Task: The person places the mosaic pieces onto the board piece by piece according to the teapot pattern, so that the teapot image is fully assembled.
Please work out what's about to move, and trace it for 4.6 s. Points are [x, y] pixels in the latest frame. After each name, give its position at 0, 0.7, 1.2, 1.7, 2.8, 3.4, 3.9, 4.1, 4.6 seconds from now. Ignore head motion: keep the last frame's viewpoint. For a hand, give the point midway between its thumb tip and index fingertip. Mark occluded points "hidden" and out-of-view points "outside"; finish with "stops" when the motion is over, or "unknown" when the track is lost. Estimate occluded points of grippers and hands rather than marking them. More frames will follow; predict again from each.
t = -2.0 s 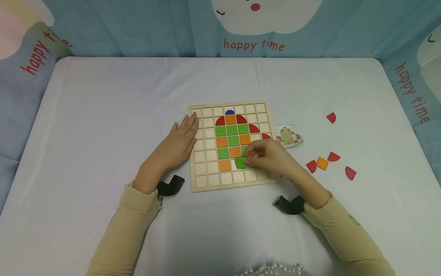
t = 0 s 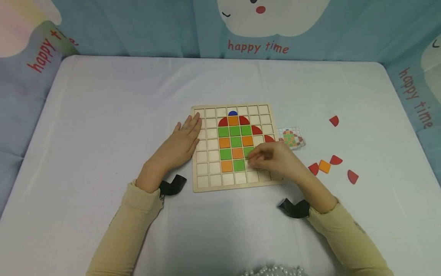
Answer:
right hand: [246, 163] [283, 162] [306, 161] [322, 160] [322, 167] stops

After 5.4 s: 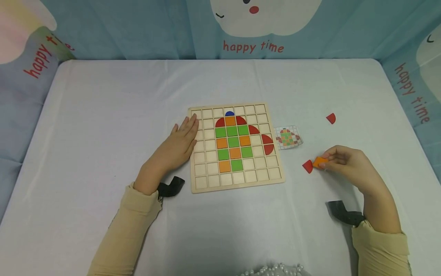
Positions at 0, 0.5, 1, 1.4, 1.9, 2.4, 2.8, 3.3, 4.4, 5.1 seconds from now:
orange square tile: [319, 162] [318, 162] [315, 162] [307, 163] [289, 163] [273, 162] [259, 162] [251, 163] stops
right hand: [320, 163] [319, 163] [316, 164] [304, 164] [285, 165] [269, 163] [258, 162] [248, 163] [248, 162] [259, 165]

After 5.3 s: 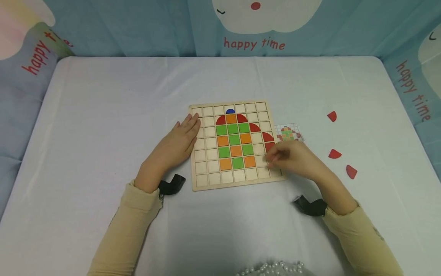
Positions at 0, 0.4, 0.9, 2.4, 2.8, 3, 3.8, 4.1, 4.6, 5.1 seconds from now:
red quarter-circle tile: [309, 164] [309, 164] [309, 164] [309, 164] [309, 165] [309, 165] [301, 165] [290, 165] [277, 162] [265, 159]
right hand: [265, 164] [282, 167] [303, 165] [309, 164] [308, 166] [308, 166] [301, 165] [290, 165] [277, 161] [267, 158]

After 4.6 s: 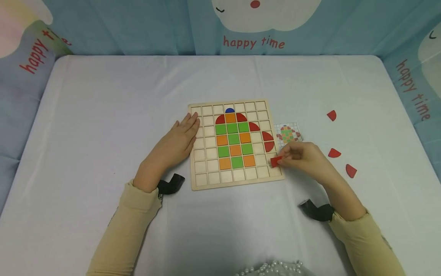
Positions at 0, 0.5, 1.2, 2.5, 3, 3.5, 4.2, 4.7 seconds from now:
red quarter-circle tile: [276, 162] [265, 158] [260, 159] stops
right hand: [277, 161] [266, 157] [261, 157] [313, 156] [335, 154] [338, 153] [333, 155] [331, 158]

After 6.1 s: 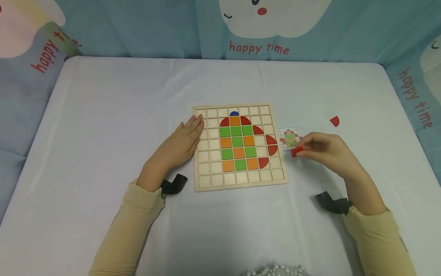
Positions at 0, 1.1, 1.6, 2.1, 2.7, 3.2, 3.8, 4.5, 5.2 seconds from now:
red quarter-circle tile: [297, 152] [234, 139] [212, 142] [206, 144] stops
right hand: [295, 152] [228, 136] [207, 139] [199, 142] [199, 145] [200, 142] [199, 144] [203, 139] [270, 127]

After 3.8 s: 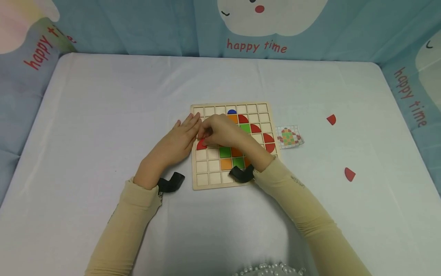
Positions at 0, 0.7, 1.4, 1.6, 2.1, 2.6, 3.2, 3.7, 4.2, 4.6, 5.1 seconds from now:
red quarter-circle tile: [331, 120] [331, 120] [331, 120] [331, 120] [331, 120] [331, 120] [332, 119] [332, 118] [331, 120] [325, 113] [300, 112]
right hand: [197, 142] [201, 137] [267, 125] [282, 126] [317, 118] [331, 112] [330, 116] [330, 118] [331, 118] [324, 112] [298, 110]

